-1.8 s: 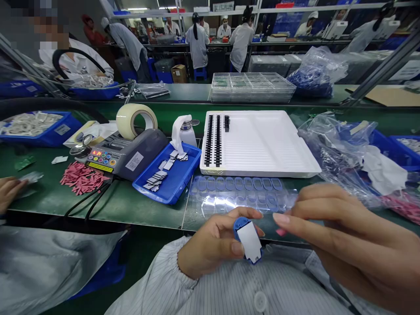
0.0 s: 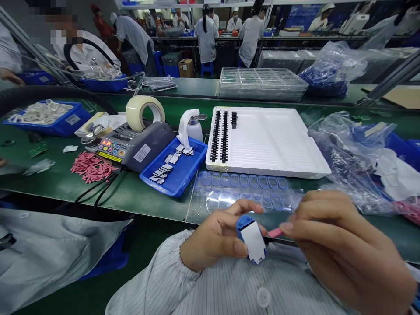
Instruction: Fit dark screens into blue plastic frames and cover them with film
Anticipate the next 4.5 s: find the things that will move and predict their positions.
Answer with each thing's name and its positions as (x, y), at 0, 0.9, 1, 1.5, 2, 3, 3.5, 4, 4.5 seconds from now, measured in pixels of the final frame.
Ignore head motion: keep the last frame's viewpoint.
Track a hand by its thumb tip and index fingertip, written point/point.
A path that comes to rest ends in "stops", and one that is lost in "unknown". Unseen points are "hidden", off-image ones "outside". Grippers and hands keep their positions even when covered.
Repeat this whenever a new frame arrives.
blue plastic frame with screen: (252, 240) (250, 241) (248, 241) (248, 223) (254, 223) (261, 219) (269, 227) (246, 208) (190, 195)
small pink strip: hidden (240, 228) (239, 226) (241, 215) hidden hidden hidden hidden hidden
left hand: (250, 253)/(264, 237) (250, 252)/(256, 250) (247, 252)/(254, 250) (252, 236)/(256, 230) (234, 214)/(249, 193) (238, 200)/(274, 203) (251, 207)/(282, 208) (232, 196)/(250, 196) (182, 190)/(190, 182)

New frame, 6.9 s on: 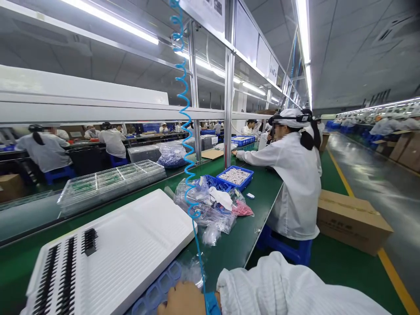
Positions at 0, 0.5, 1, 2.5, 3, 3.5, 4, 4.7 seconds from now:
clear screen cover film: hidden (171, 299) (192, 276) outside outside outside outside outside

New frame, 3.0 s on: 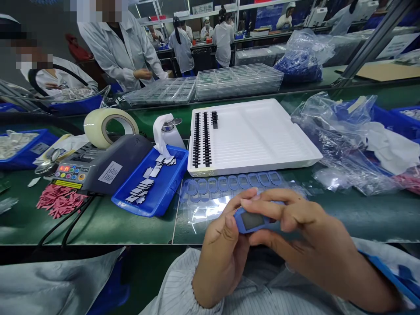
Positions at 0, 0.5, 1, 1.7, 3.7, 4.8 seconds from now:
blue plastic frame with screen: (253, 220) (252, 231) (251, 218) (247, 204) outside hidden
clear screen cover film: (253, 220) (253, 220) (252, 221) (248, 205) hidden hidden
left hand: (232, 209)/(250, 192) (241, 243)/(248, 212) (249, 234)/(250, 235) (247, 206)/(246, 227) (261, 225)/(271, 202) (224, 226)/(224, 208)
right hand: (257, 234)/(253, 219) (263, 215)/(289, 219) (264, 205)/(278, 210) (253, 193)/(263, 197) outside unknown

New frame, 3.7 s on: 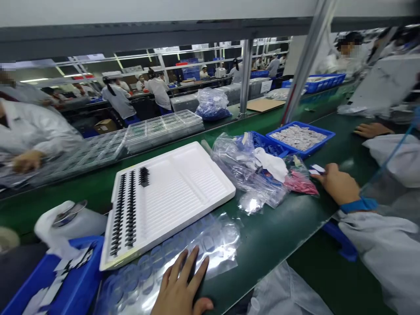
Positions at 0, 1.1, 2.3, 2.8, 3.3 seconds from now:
left hand: (207, 299)/(210, 261) outside/(162, 301) outside/(155, 292) outside/(162, 290) outside/(163, 290)

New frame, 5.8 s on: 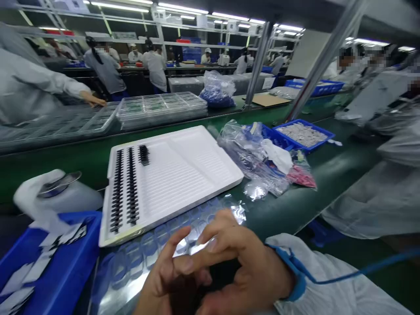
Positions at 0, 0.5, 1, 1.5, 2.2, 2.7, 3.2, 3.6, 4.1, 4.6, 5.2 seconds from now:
dark rectangular screen: hidden (191, 291) (195, 291) (193, 293) (194, 295) (197, 293) (201, 294) (205, 290) (200, 289) (198, 291) (201, 288)
right hand: outside/(204, 259) (210, 266)/(220, 238) (212, 268)/(223, 264) (204, 281)/(209, 244) (209, 283)/(224, 262) (212, 271)/(228, 256) (217, 268)/(232, 260) (218, 264)/(226, 257) (213, 281)/(212, 249) (214, 282)/(221, 265) (220, 270)/(233, 256)

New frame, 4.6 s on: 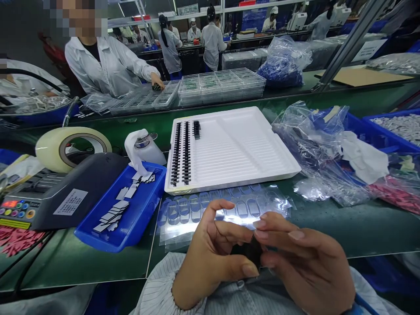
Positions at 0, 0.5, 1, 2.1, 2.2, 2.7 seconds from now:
dark rectangular screen: (254, 251) (256, 250) (261, 255) (235, 230) stops
thin clear protective peel: hidden hidden hidden hidden (329, 193) (301, 189)
left hand: (258, 279)/(230, 208) (262, 279)/(231, 210) (267, 285)/(230, 216) (238, 234)/(221, 198) (232, 227)/(219, 197) (235, 231)/(218, 198)
right hand: (271, 252)/(294, 239) (277, 245)/(305, 238) (276, 242)/(301, 239) (320, 214)/(325, 230) (312, 195)/(313, 201) (309, 188)/(303, 186)

